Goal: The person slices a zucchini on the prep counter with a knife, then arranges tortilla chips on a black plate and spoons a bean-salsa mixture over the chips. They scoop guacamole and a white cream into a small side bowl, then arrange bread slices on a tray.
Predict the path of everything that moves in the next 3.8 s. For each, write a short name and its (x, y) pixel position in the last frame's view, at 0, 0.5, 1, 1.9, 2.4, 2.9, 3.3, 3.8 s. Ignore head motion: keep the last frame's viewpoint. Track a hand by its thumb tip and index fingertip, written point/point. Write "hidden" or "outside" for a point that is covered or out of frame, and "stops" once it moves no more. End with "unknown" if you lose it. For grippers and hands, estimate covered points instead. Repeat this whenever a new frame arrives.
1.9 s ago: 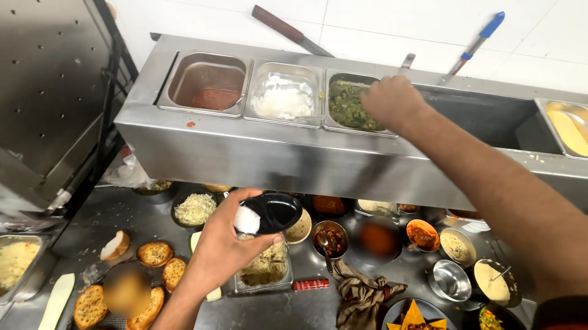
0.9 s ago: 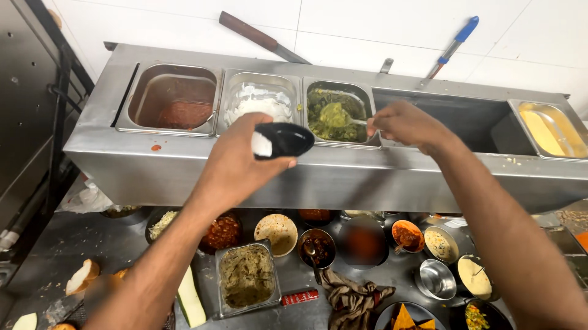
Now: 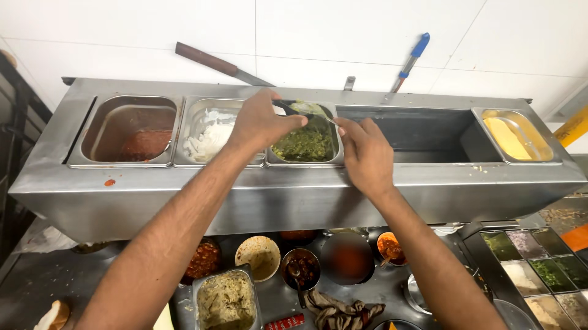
small black divided side bowl: (292, 109) (298, 162) outside outside outside hidden hidden hidden
metal guacamole spoon: (322, 116) (338, 150) hidden hidden hidden hidden hidden hidden
brown cloth with red stripe: (342, 313) (342, 313) (342, 313) outside outside outside outside outside
red-handled knife: (278, 324) (278, 324) (278, 324) (278, 324) (278, 324) (278, 324) (278, 324) outside
left hand: (303, 123)/(277, 106) (299, 185)/(281, 141) outside outside outside outside outside outside
right hand: (345, 129)/(339, 118) (355, 143)/(355, 130) outside outside outside outside outside/(368, 326) outside/(352, 321)

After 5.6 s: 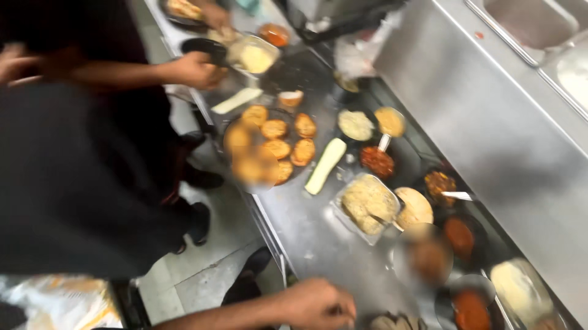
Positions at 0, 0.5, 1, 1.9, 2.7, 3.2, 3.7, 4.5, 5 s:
left hand: (348, 322)/(352, 321) outside (286, 288)/(289, 281) (342, 154)/(339, 152) (354, 290)/(356, 300) outside (371, 267)/(377, 264) (314, 181)/(310, 182) (339, 159)/(335, 143)

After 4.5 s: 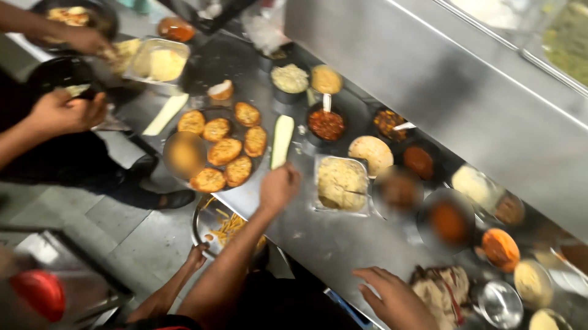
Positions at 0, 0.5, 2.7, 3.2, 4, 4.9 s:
partly sliced zucchini: (282, 140) (299, 141) (401, 275) (286, 327) (274, 289) hidden
left hand: (296, 172)/(292, 173) (305, 132)/(294, 117) (305, 232)/(297, 244) (262, 261)/(274, 267) (263, 252)/(260, 244) (261, 236)/(271, 227)
right hand: (361, 288)/(354, 270) (365, 302)/(360, 284) (411, 293)/(391, 268) outside/(307, 319) (310, 307)/(308, 293) unknown

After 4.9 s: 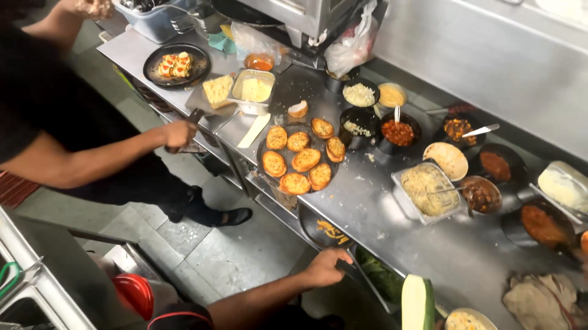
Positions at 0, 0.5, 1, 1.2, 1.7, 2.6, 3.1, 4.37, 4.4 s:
partly sliced zucchini: hidden hidden hidden (447, 324) outside outside outside outside outside
left hand: (340, 270)/(348, 261) (394, 236)/(386, 238) (421, 240)/(405, 244) (411, 261)/(400, 258) (401, 308)/(395, 313) outside outside outside outside

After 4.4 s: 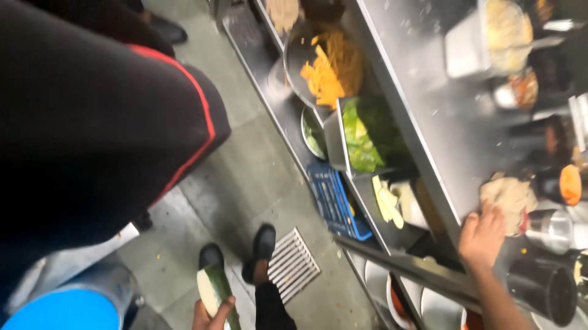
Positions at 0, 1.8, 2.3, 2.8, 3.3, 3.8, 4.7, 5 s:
partly sliced zucchini: (217, 296) hidden hidden (257, 253) (479, 302) (536, 301) outside (521, 256)
metal slicer with green handle: hidden hidden (348, 133) (512, 316) outside outside (519, 251) (537, 187)
right hand: (473, 215)/(491, 200) (377, 40)/(381, 39) (369, 145)/(364, 141) (427, 302)/(438, 292) (473, 303)/(471, 283) (569, 325)/(534, 284) outside (509, 273)/(545, 262)

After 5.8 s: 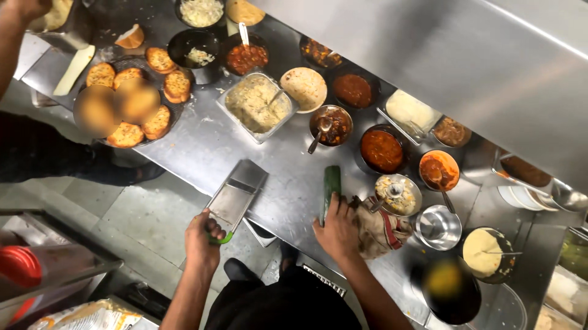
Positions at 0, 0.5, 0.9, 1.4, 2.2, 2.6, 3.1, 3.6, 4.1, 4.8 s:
partly sliced zucchini: (332, 192) (331, 198) (338, 199) (287, 217) (294, 236) (268, 224) (271, 222) (271, 216) (268, 209) (268, 191)
metal slicer with green handle: (235, 200) (212, 193) (185, 187) (213, 205) (254, 219) (228, 231) (212, 209) (210, 222) (213, 225) (217, 227)
left hand: (206, 211)/(208, 215) (208, 198)/(208, 210) (216, 189)/(218, 199) (244, 206)/(241, 199) (253, 215)/(260, 221) (258, 220)/(270, 223) (261, 214)/(275, 213) (261, 214)/(274, 216) (261, 211)/(276, 218) (263, 212)/(278, 221)
right hand: (316, 220)/(336, 192) (318, 213)/(346, 189) (337, 218)/(337, 200) (270, 229)/(282, 205) (292, 241)/(296, 211) (272, 244)/(277, 203) (277, 255)/(281, 204) (280, 238)/(281, 206) (273, 230)/(277, 199) (275, 206)/(277, 179)

